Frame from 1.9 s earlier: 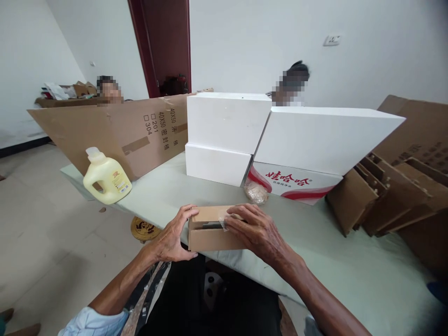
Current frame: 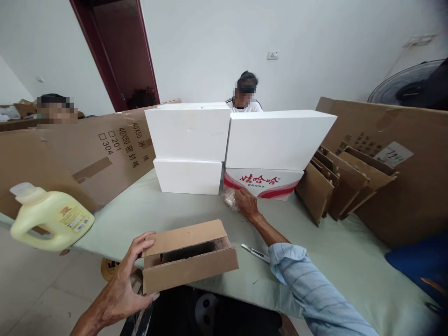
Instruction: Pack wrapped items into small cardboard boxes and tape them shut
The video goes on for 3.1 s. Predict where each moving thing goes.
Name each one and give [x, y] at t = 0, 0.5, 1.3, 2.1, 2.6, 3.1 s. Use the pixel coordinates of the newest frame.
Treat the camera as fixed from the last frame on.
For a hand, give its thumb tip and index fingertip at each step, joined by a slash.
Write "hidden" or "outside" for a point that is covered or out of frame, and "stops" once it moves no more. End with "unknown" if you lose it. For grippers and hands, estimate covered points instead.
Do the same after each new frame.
small brown cardboard box: [189, 257] [190, 257] [192, 250] [193, 250] [190, 251] [198, 245]
left hand: [151, 284]/[152, 242] [152, 284]/[152, 242] [154, 280]/[154, 234] [164, 287]/[158, 244] [153, 300]/[167, 229] [155, 293]/[158, 226]
right hand: [237, 194]/[233, 196] [232, 201]/[230, 196] [232, 207]/[231, 195] [221, 247]/[223, 245] [218, 268]/[204, 259] [228, 258]/[229, 234]

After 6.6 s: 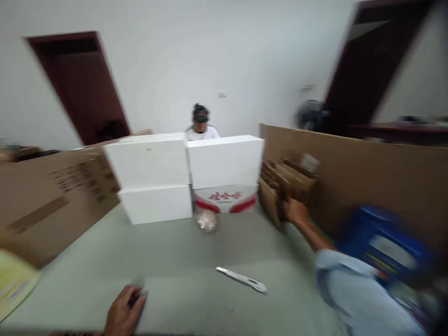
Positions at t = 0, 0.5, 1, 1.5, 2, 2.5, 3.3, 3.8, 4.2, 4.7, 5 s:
crumpled ball of clear tape: [206, 221] [206, 221] [206, 221] [206, 221] [206, 221] [207, 220] [207, 287] [202, 295] [196, 305] [189, 310] [186, 308]
white utility knife: [242, 279] [242, 279] [242, 268] [242, 258] [264, 268] stops
left hand: [145, 294]/[142, 294] [141, 294]/[142, 290] [141, 291]/[143, 291] [140, 291]/[141, 292] [160, 271]/[160, 265] [204, 215]/[201, 214] [205, 287]/[200, 259] [198, 300]/[194, 266] [189, 295]/[192, 275] [186, 303]/[182, 285] [184, 297]/[179, 280]

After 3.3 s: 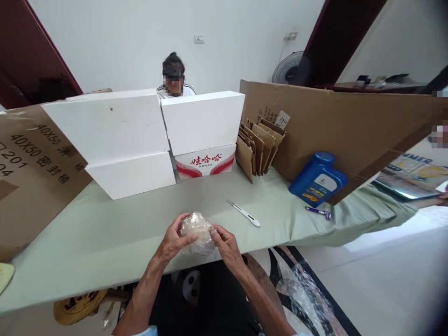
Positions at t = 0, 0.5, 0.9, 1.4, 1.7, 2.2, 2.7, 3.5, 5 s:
crumpled ball of clear tape: [198, 232] [194, 238] [189, 246] [184, 251] [181, 250] [177, 242] [173, 241] [169, 243] [168, 255]
left hand: [196, 233]/[189, 215] [191, 243]/[185, 220] [183, 240]/[184, 227] [182, 246]/[176, 236] [179, 243]/[173, 233] [183, 234]/[171, 232] [181, 233]/[169, 217] [161, 235]/[154, 223] [177, 237]/[181, 229]
right hand: [212, 228]/[205, 225] [213, 235]/[209, 237] [210, 232]/[209, 244] [199, 234]/[202, 248] [196, 230]/[201, 245] [198, 238]/[192, 242] [187, 226]/[188, 239] [196, 226]/[196, 242] [172, 235]/[172, 244]

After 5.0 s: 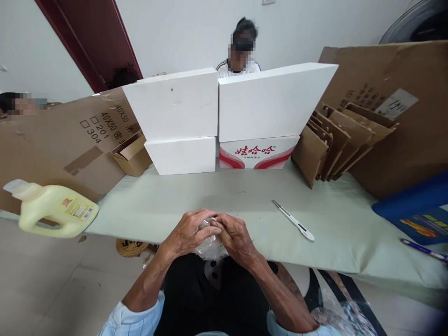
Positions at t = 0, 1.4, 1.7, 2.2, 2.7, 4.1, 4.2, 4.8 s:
crumpled ball of clear tape: [209, 240] [208, 230] [210, 232] [208, 230] [208, 236] [207, 229] [208, 230] [208, 234]
left hand: [218, 226]/[222, 219] [206, 218]/[202, 213] [209, 223]/[204, 211] [207, 220]/[202, 212] [215, 223]/[212, 213] [215, 238]/[201, 209] [214, 240]/[195, 205] [218, 241]/[208, 211]
right hand: [214, 222]/[212, 230] [226, 216]/[224, 224] [226, 213]/[227, 221] [217, 229]/[212, 216] [211, 218]/[204, 225] [223, 218]/[218, 216] [223, 217]/[218, 218] [224, 219]/[212, 217]

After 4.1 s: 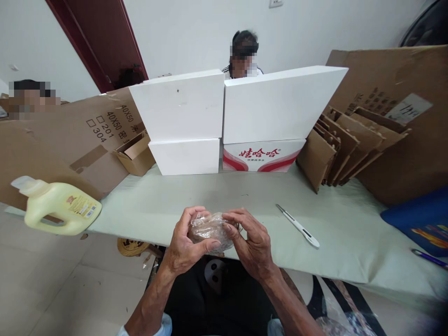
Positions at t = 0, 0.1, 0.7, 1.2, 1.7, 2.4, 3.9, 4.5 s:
crumpled ball of clear tape: [211, 232] [211, 233] [212, 238] [212, 234] [216, 239] [216, 241] [202, 217] [204, 214]
left hand: [218, 242]/[204, 211] [217, 244]/[198, 207] [221, 245]/[211, 214] [215, 239]/[208, 211] [219, 250]/[217, 222] [218, 238]/[215, 214] [200, 217]/[189, 202] [189, 206]/[191, 203]
right hand: [227, 222]/[222, 219] [227, 221]/[222, 222] [228, 223]/[216, 220] [226, 212]/[223, 219] [226, 214]/[226, 224] [215, 213]/[225, 228] [214, 233]/[220, 216] [216, 224]/[221, 210]

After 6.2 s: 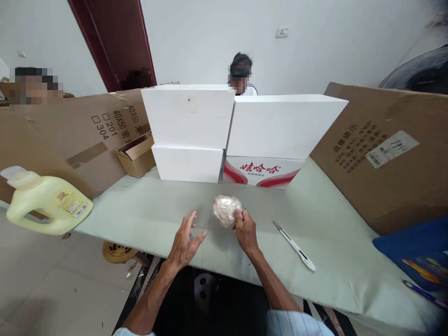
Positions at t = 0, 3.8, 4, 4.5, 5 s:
crumpled ball of clear tape: [226, 210] [225, 183] stops
small brown cardboard box: [137, 158] [147, 223] [169, 226] [187, 230] [186, 224]
left hand: [204, 231]/[196, 212] [137, 240]/[133, 240] [148, 243]/[147, 244] [150, 247]/[153, 252] [154, 240]/[155, 220]
right hand: [236, 207]/[232, 217] [226, 236]/[229, 227] [223, 236]/[228, 215] [224, 240]/[223, 229] [220, 239]/[237, 208]

